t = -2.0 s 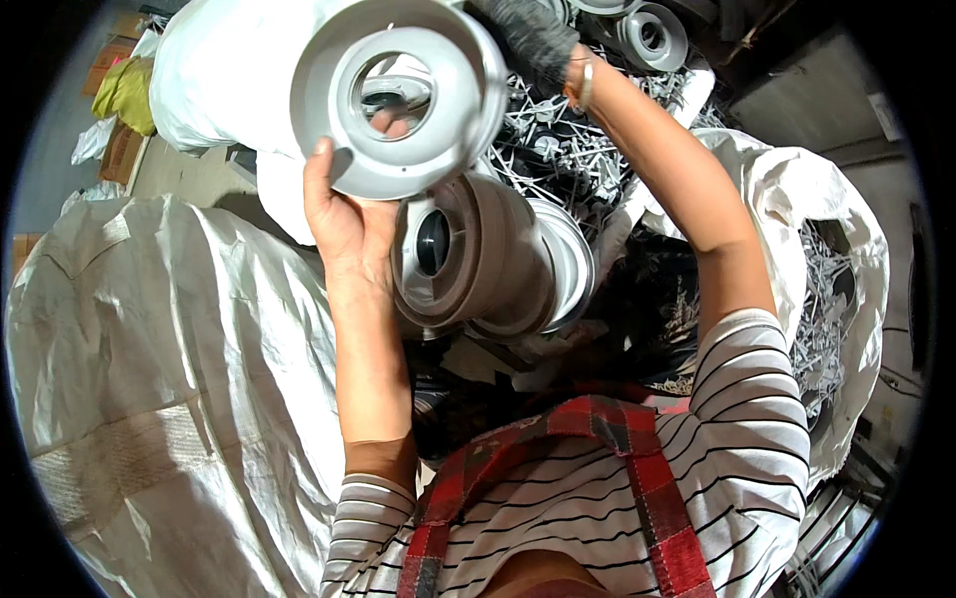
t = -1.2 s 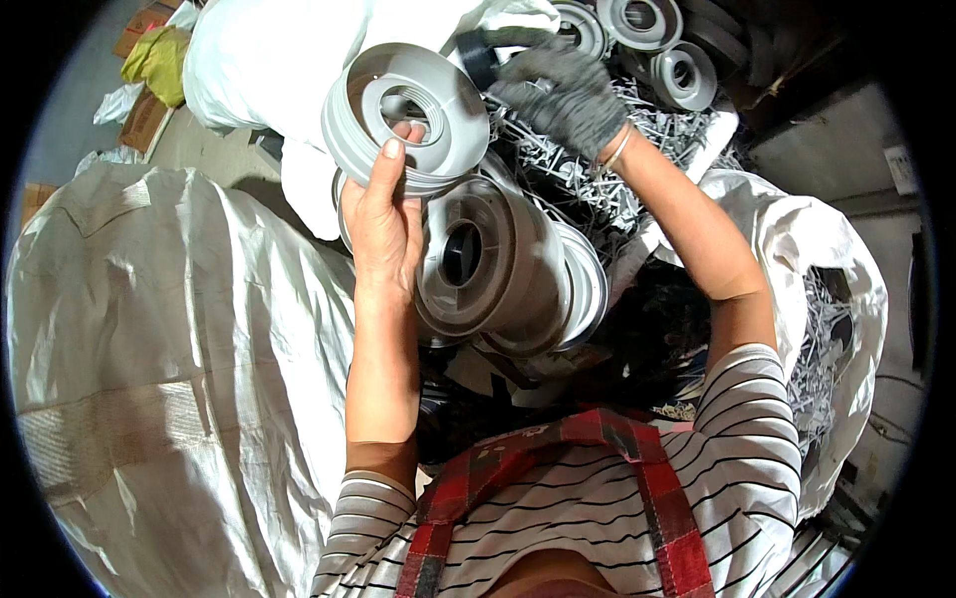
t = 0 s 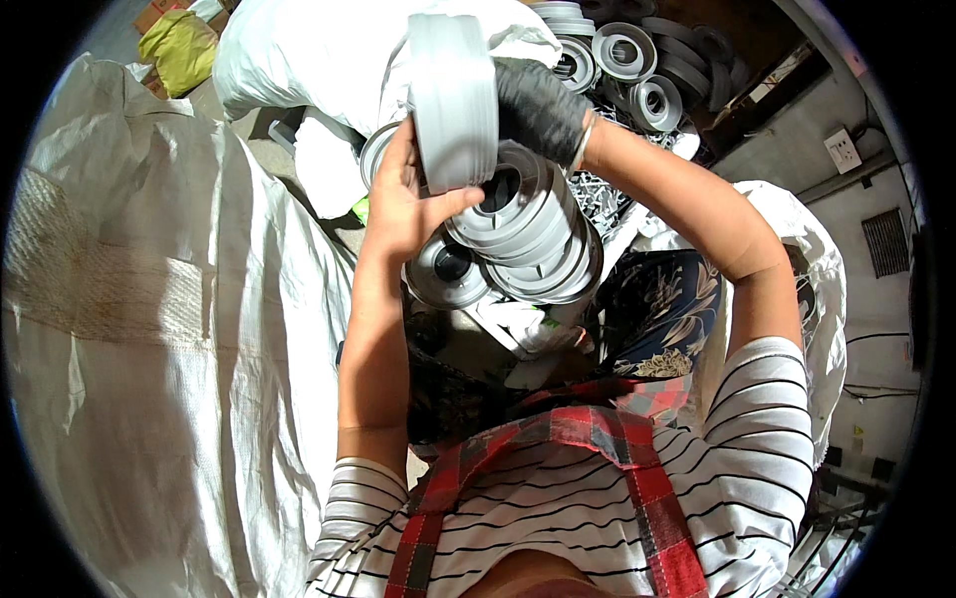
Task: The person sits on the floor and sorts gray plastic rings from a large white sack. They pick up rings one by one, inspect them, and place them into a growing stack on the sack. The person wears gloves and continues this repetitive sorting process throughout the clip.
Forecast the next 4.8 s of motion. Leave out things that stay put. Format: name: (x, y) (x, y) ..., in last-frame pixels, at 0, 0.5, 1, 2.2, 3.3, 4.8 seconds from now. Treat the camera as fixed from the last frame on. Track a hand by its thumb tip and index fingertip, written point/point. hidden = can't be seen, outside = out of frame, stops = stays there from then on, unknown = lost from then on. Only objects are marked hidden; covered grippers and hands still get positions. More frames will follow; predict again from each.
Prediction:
gray plastic ring: (453, 102) (468, 125) (486, 183) (455, 159) hidden hidden
black plastic cap: (457, 102) (444, 110) (478, 172) hidden hidden hidden
stack of gray plastic rings: (520, 221) (520, 221) (542, 221) (511, 198) hidden hidden
gray plastic ring: (382, 155) (382, 155) (382, 155) (382, 155) (382, 155) (402, 168)
gray plastic ring: (448, 266) (448, 266) (448, 266) (448, 266) (448, 266) (471, 252)
left hand: (479, 186)/(443, 119) (453, 204)/(451, 140) (506, 243)/(494, 177) (467, 179)/(446, 142) unknown
right hand: (455, 108)/(444, 75) (517, 121)/(507, 102) (591, 230)/(564, 235) (588, 226)/(559, 224) (143, 7)/(137, 3) (495, 231)/(481, 224)

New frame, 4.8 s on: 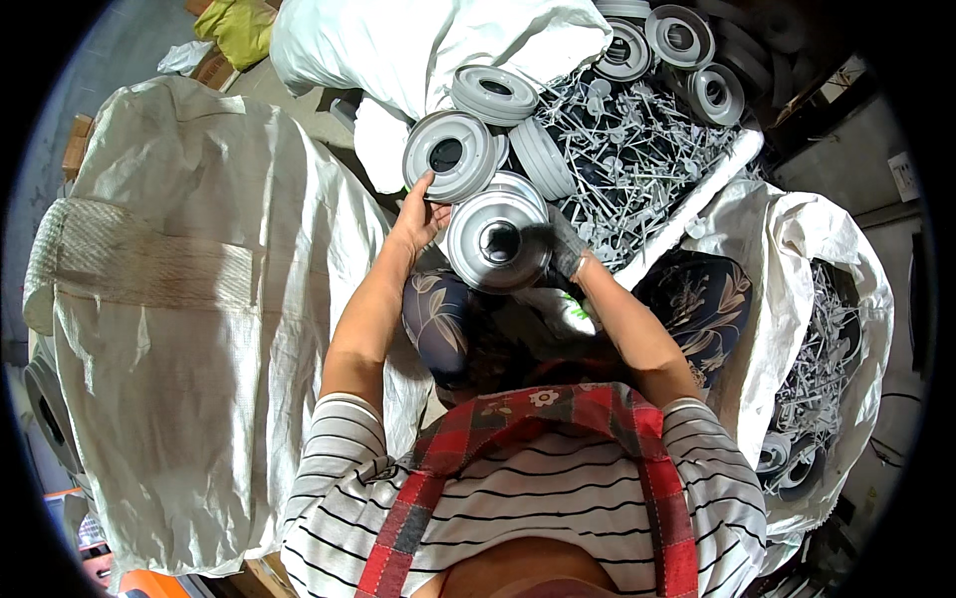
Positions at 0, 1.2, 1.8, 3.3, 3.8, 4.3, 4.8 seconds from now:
gray plastic ring: (494, 94) (525, 96) (524, 56) (578, 118) hidden hidden hidden
gray plastic ring: (497, 241) (615, 176) (625, 161) (666, 174) hidden hidden hidden
gray plastic ring: (542, 157) (542, 157) (542, 157) (620, 155) hidden hidden hidden
left hand: (430, 171)/(449, 184) (492, 73)/(495, 88) (472, 53)/(488, 47) (573, 157)/(558, 138) unknown
right hand: (532, 219)/(520, 210) (635, 200)/(630, 177) (633, 194)/(637, 181) (678, 204)/(667, 195) unknown

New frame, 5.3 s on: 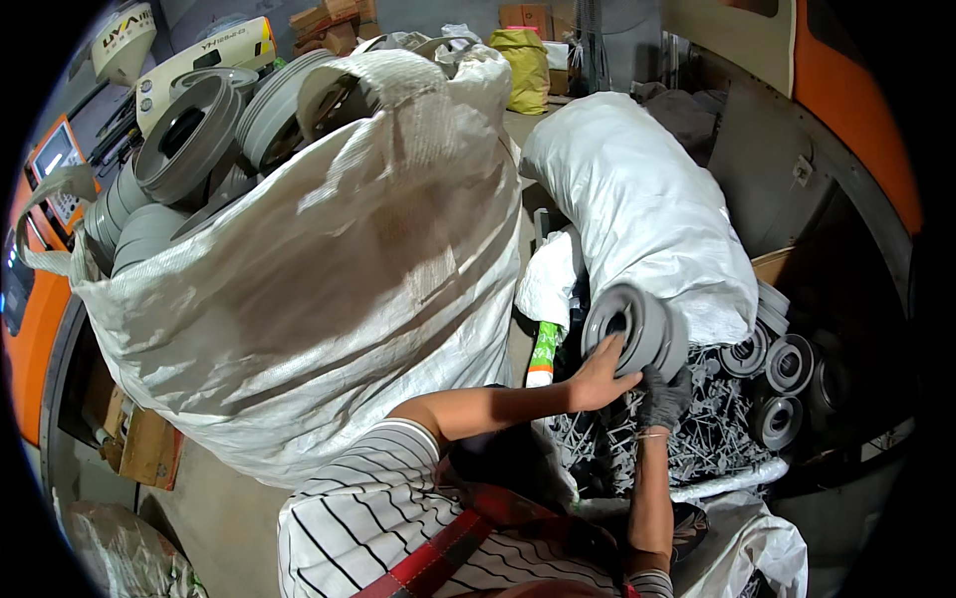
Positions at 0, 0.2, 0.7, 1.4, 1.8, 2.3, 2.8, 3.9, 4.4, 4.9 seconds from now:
gray plastic ring: (621, 329) (618, 92) hidden hidden hidden hidden hidden hidden hidden hidden
gray plastic ring: (666, 341) (715, 114) hidden hidden hidden hidden hidden hidden hidden hidden
gray plastic ring: (742, 350) (742, 350) (742, 350) (742, 350) (742, 350) (742, 350) (742, 350) (698, 387) hidden hidden
gray plastic ring: hidden hidden hidden (832, 386) (832, 386) (818, 398) (715, 387) stops
left hand: (637, 376)/(623, 331) (649, 198)/(591, 126) (318, 267)/(275, 173) (663, 346)/(669, 326) (663, 312)/(676, 293) (631, 291)/(641, 271) (634, 294)/(645, 276) unknown
right hand: (648, 368)/(671, 357) (706, 224)/(740, 193) (530, 380)/(535, 348) (740, 429)/(755, 414) (820, 413)/(832, 419) (807, 419)/(800, 415) (763, 354)/(777, 346) (721, 436)/(733, 378) (776, 381)/(789, 379) (739, 412)/(750, 385)

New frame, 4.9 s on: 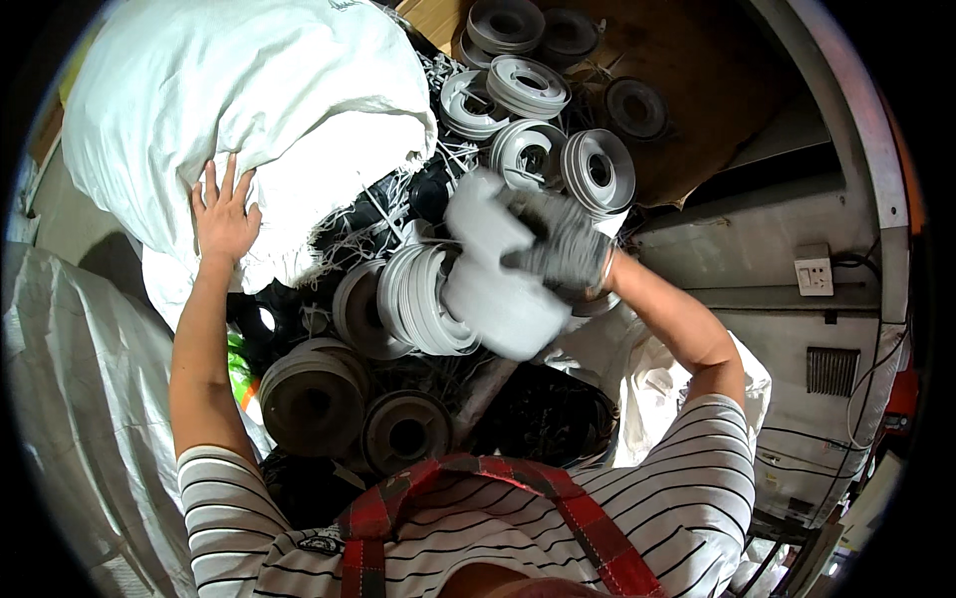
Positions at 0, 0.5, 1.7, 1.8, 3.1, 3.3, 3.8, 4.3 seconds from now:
full white woven sack: (251, 120) (251, 120) (251, 120) (251, 120) (259, 139) (240, 144) (213, 199) (191, 226)
right hand: (506, 266)/(498, 201) (498, 149)/(489, 127) (490, 71)/(501, 52) (491, 74)/(501, 56) outside (310, 156)/(278, 133) (321, 249)/(307, 211) (407, 276)/(396, 235)

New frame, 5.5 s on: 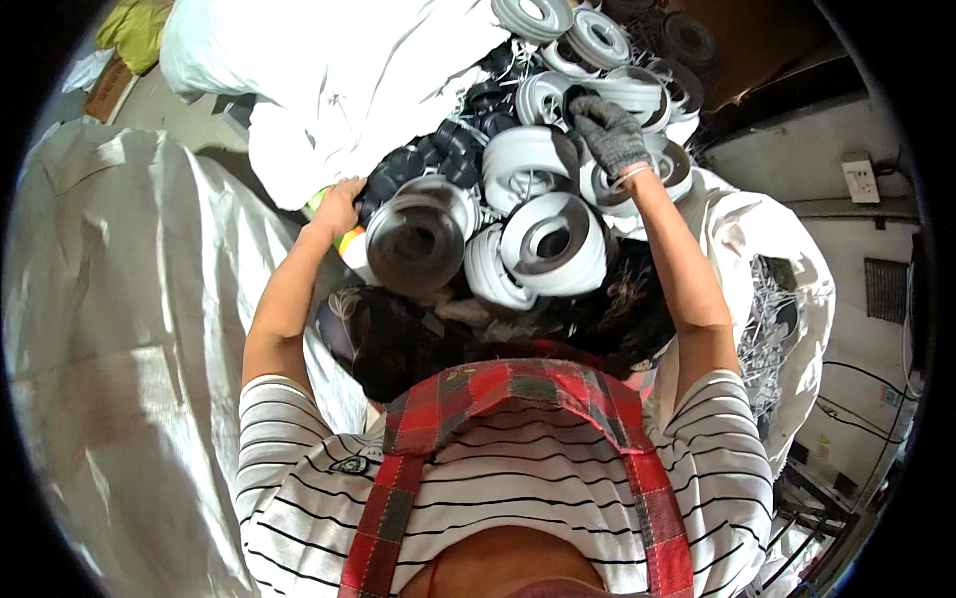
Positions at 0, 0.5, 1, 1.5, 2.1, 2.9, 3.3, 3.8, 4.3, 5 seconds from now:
gray plastic ring: (417, 239) (417, 249) (440, 203) (470, 207) (473, 217) (476, 202) (466, 198) (434, 117) stops
black plastic cap: (575, 102) (473, 195) (479, 174) (463, 200) (465, 208) hidden hidden (425, 112) stops
gray plastic ring: hidden hidden (451, 248) hidden hidden hidden hidden (427, 217) (395, 151) (439, 196)
black plastic cap: hidden hidden hidden hidden hidden hidden hidden (451, 139) (502, 124) (455, 178)
left hand: (355, 209)/(361, 179) (393, 223)/(379, 221) (399, 195)/(411, 193) (440, 208)/(446, 199) (434, 220)/(442, 202) (442, 250)/(449, 214) (447, 268)/(443, 209) (402, 216)/(379, 197) (343, 166)/(366, 154) (430, 205)/(431, 183)
right hand: (579, 119)/(574, 106) (482, 195)/(473, 179) (497, 161)/(498, 164) (461, 229)/(468, 165) (458, 231)/(461, 174) (476, 199)/(469, 173) (466, 204)/(460, 179) (470, 172)/(466, 156) (506, 154)/(518, 142) (447, 200)/(451, 157)

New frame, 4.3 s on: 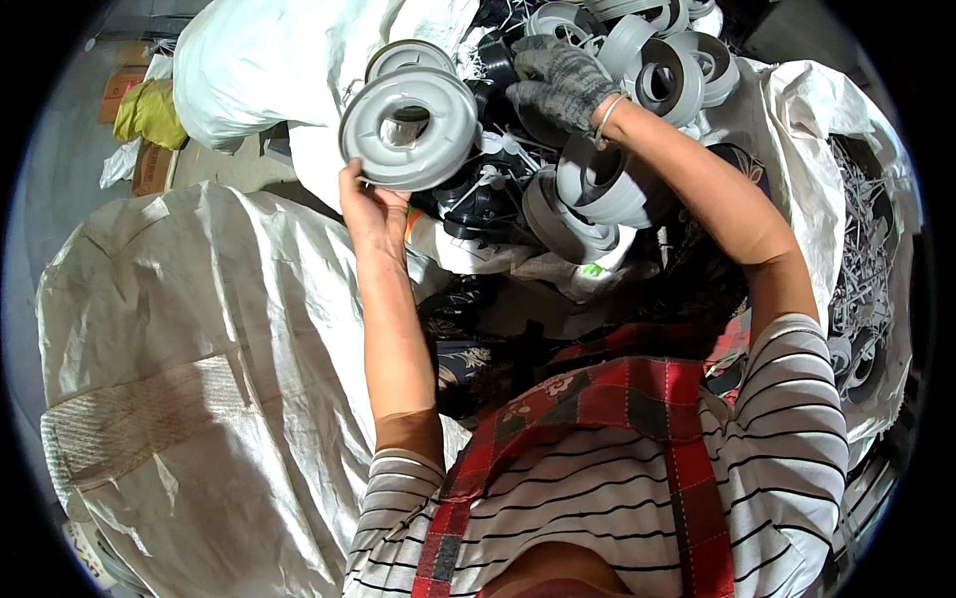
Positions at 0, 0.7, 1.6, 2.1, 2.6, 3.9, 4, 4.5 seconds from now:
gray plastic ring: (408, 127) (462, 154) (466, 155) (466, 142) (469, 140) (458, 95) (458, 94) (449, 97)
black plastic cap: (497, 63) (472, 131) (482, 143) hidden hidden hidden hidden hidden
gray plastic ring: (568, 85) (568, 85) (568, 85) (568, 85) (568, 85) (507, 91) (508, 91) (499, 94)
left hand: (358, 157)/(381, 140) (448, 163)/(452, 144) (446, 174)/(461, 152) (486, 217)/(473, 172) (485, 208)/(455, 156) (459, 102)/(474, 90) (459, 102)/(474, 90) (442, 90)/(462, 88)
right hand: (514, 90)/(523, 75) (470, 153)/(462, 113) (483, 170)/(471, 131) (497, 152)/(478, 135) (518, 109)/(501, 74) (496, 75)/(508, 90) (494, 78)/(506, 90) (515, 118)/(488, 107)

